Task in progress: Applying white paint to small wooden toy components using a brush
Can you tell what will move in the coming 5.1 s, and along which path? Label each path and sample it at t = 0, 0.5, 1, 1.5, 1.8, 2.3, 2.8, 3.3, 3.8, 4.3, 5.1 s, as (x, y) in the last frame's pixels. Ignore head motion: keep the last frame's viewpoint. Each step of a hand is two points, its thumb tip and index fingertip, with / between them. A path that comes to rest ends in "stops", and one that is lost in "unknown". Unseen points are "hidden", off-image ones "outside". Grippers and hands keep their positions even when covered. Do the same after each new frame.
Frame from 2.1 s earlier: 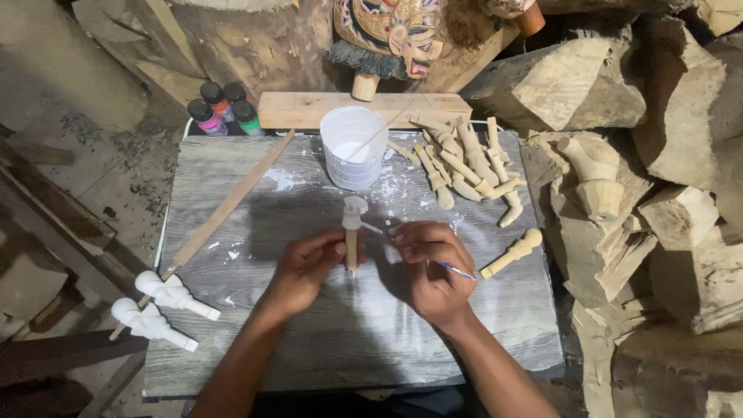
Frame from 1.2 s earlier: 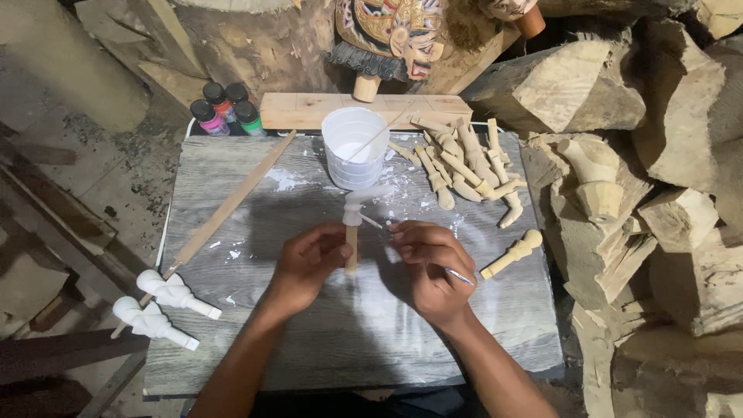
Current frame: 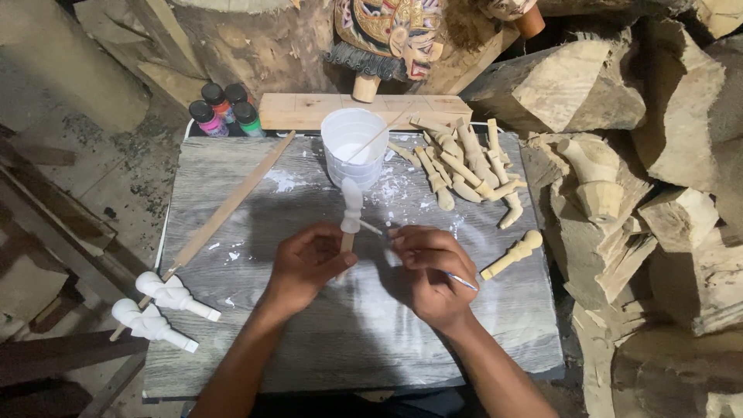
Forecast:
half-painted bent wooden toy limb: (349, 226) (347, 227) (348, 228) (347, 229) (346, 227) (344, 226) (344, 225) (337, 217) (347, 221) (348, 220) (345, 245)
thin blue paintbrush: (418, 254) (417, 253) (413, 261) (411, 262) (410, 263) (409, 262) (414, 251) (419, 256) (441, 258) (443, 248) (457, 234)
left hand: (353, 258)/(346, 239) (350, 254)/(340, 237) (352, 254)/(340, 237) (350, 254)/(337, 239) (349, 253)/(335, 239) (346, 249)/(334, 236) (346, 248)/(334, 236) (336, 238)/(324, 232) (342, 240)/(333, 228) (335, 237)/(324, 229) (339, 247)/(322, 225)
right hand: (405, 251)/(406, 265) (404, 248)/(405, 263) (400, 256)/(400, 273) (399, 257)/(398, 273) (395, 257)/(395, 277) (395, 255)/(391, 273) (408, 249)/(400, 264) (410, 255)/(410, 267) (435, 254)/(436, 272) (443, 249)/(448, 255) (450, 229)/(466, 233)

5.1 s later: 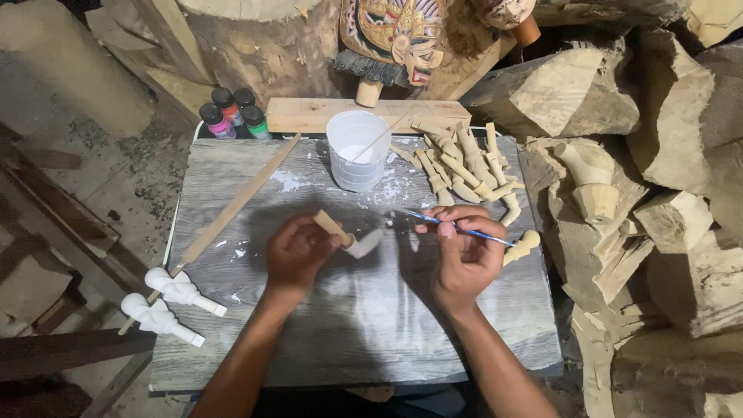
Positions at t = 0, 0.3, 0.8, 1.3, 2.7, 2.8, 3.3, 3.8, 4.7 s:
thin blue paintbrush: (456, 228) (456, 226) (460, 212) (404, 141) (365, 128) (356, 130) (347, 133) (395, 125) (415, 162)
right hand: (450, 223)/(466, 227) (443, 221)/(460, 225) (451, 206)/(460, 204) (400, 144)/(406, 136) (359, 137)/(359, 128) (353, 143)/(355, 136) (347, 143)/(346, 139) (387, 126)/(396, 117) (420, 161)/(442, 147)

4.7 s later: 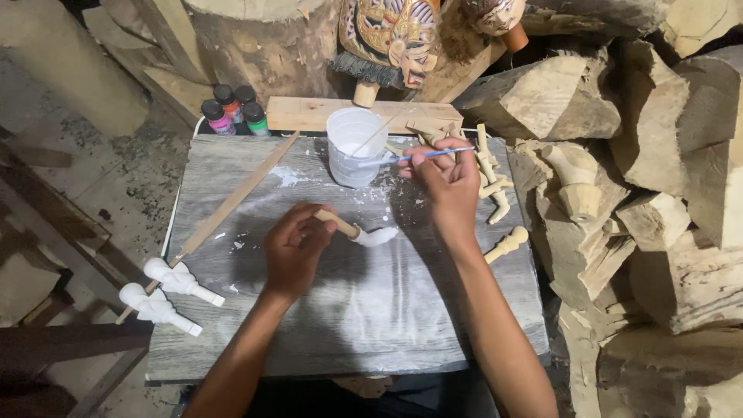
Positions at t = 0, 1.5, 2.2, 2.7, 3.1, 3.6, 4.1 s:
thin blue paintbrush: (413, 157) (396, 208) stops
right hand: (418, 156)/(439, 143) (395, 209)/(411, 167) (398, 210)/(412, 170) (394, 212)/(409, 174) stops

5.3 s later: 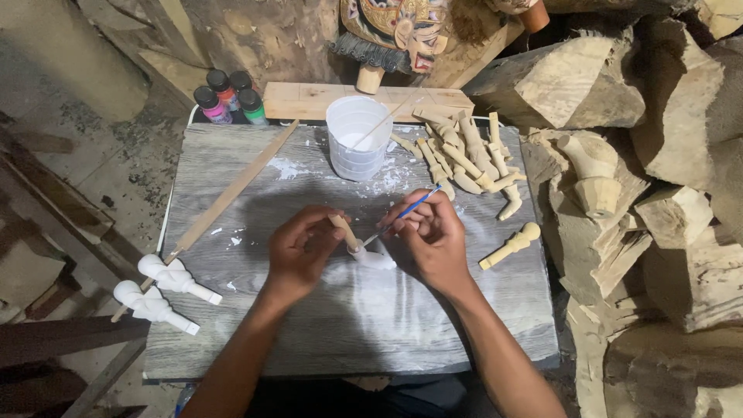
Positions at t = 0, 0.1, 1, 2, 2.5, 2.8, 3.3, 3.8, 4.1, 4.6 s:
right hand: (397, 220)/(408, 197) (396, 221)/(407, 199) (394, 223)/(405, 204) (405, 216)/(415, 199) (406, 221)/(416, 203) (402, 223)/(413, 204) (398, 225)/(409, 207) (402, 223)/(414, 207) (396, 226)/(409, 210) (384, 231)/(396, 222)

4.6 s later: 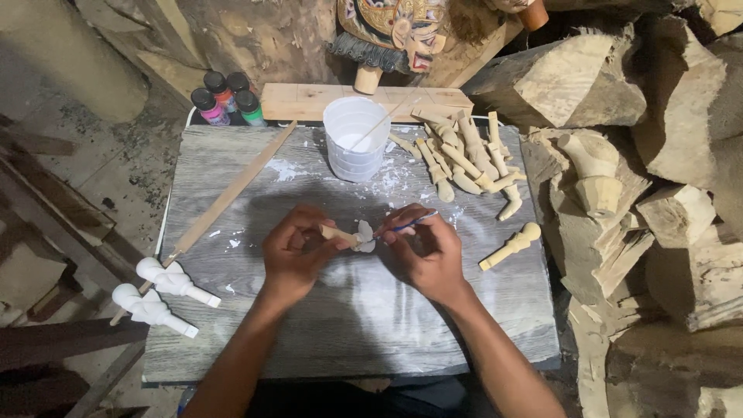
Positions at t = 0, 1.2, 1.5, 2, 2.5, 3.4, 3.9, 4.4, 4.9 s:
right hand: (382, 233)/(393, 223) (385, 233)/(394, 231) (395, 227)/(404, 223) (395, 231)/(404, 227) (383, 235)/(394, 234) (387, 237)/(399, 238) stops

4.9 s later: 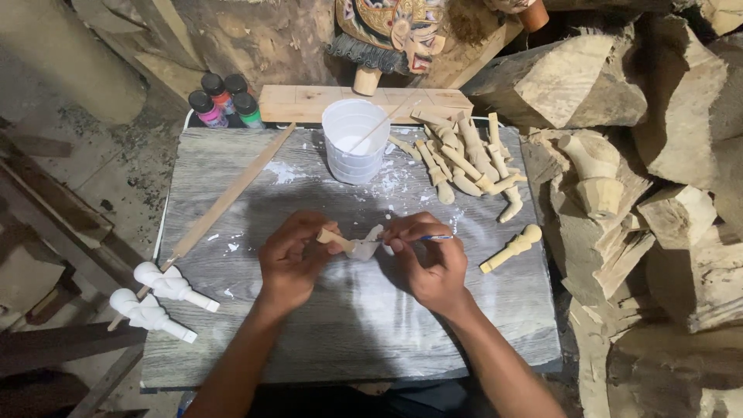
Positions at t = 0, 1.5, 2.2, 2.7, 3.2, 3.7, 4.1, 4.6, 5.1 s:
left hand: (338, 243)/(333, 225) (333, 238)/(336, 216) (333, 238)/(334, 213) (330, 237)/(333, 215) (331, 239)/(331, 215) (326, 232)/(322, 212) (325, 231)/(319, 210) stops

